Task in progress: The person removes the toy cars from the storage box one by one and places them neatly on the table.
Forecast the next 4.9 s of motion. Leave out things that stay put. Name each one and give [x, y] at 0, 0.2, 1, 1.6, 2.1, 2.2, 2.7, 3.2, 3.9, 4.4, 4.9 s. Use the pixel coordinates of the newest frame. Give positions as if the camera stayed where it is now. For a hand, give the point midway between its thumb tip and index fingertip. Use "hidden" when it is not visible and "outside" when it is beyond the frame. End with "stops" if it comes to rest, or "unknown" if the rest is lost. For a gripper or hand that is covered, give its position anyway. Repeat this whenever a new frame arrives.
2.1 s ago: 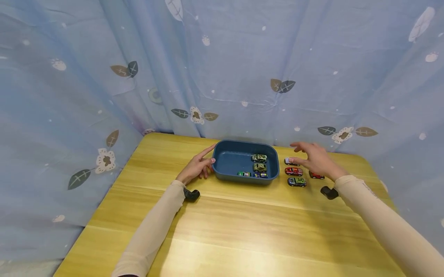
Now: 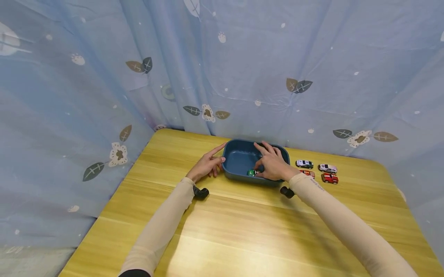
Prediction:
bright green toy car: [255, 173] [259, 167] [310, 162] [338, 179] [336, 187] [335, 187] [332, 190] [332, 190] [336, 192] stops
right hand: [253, 175] [257, 170] [308, 164] [335, 179] [333, 188] [332, 188] [329, 191] [329, 190] [330, 186] [314, 152] [281, 157]

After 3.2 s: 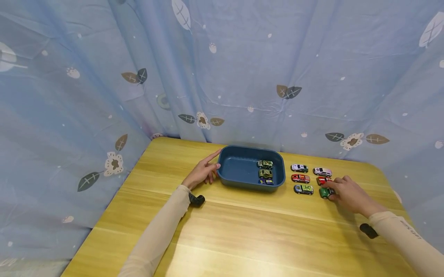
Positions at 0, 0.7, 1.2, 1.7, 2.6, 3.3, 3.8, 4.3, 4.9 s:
green camouflage toy car: [265, 164] [265, 164] [265, 164] [265, 164] [265, 164] [265, 165] [265, 165] [270, 155] [302, 153]
right hand: [324, 193] [324, 188] [307, 156] [275, 161] [264, 165] [261, 166] [262, 165] [267, 156] [299, 154]

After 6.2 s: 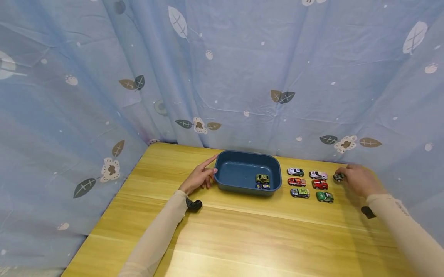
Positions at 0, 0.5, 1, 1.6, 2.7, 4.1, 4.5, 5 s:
olive camouflage toy car: [262, 178] [262, 178] [262, 178] [262, 178] [262, 178] [263, 173] [275, 154] [315, 152]
right hand: [338, 176] [336, 179] [336, 179] [337, 172] [267, 174] [261, 173] [274, 154] [314, 152]

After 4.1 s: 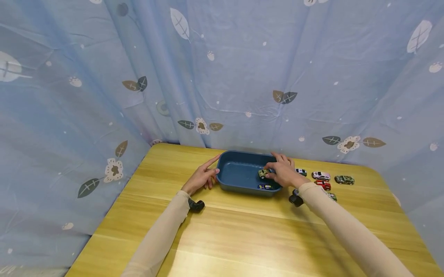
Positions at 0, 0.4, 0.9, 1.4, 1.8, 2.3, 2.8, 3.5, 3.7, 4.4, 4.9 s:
olive camouflage toy car: [265, 173] [277, 154] [318, 153] [350, 168] [352, 181] [347, 189] stops
right hand: [263, 174] [276, 154] [316, 153] [347, 167] [349, 181] [345, 188] [343, 188] [344, 182] [336, 172] [267, 180] [262, 187]

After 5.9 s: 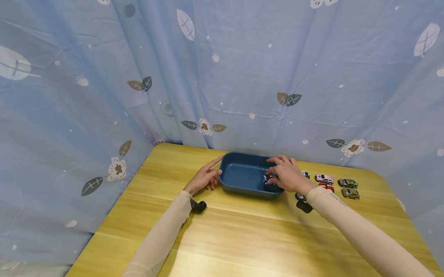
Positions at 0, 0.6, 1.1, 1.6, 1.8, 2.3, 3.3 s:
blue toy car: [268, 179] [307, 168] [342, 184] [355, 197] [355, 202] [355, 206] [355, 206]
right hand: [266, 179] [305, 170] [339, 185] [352, 199] [352, 202] [352, 206] [353, 207]

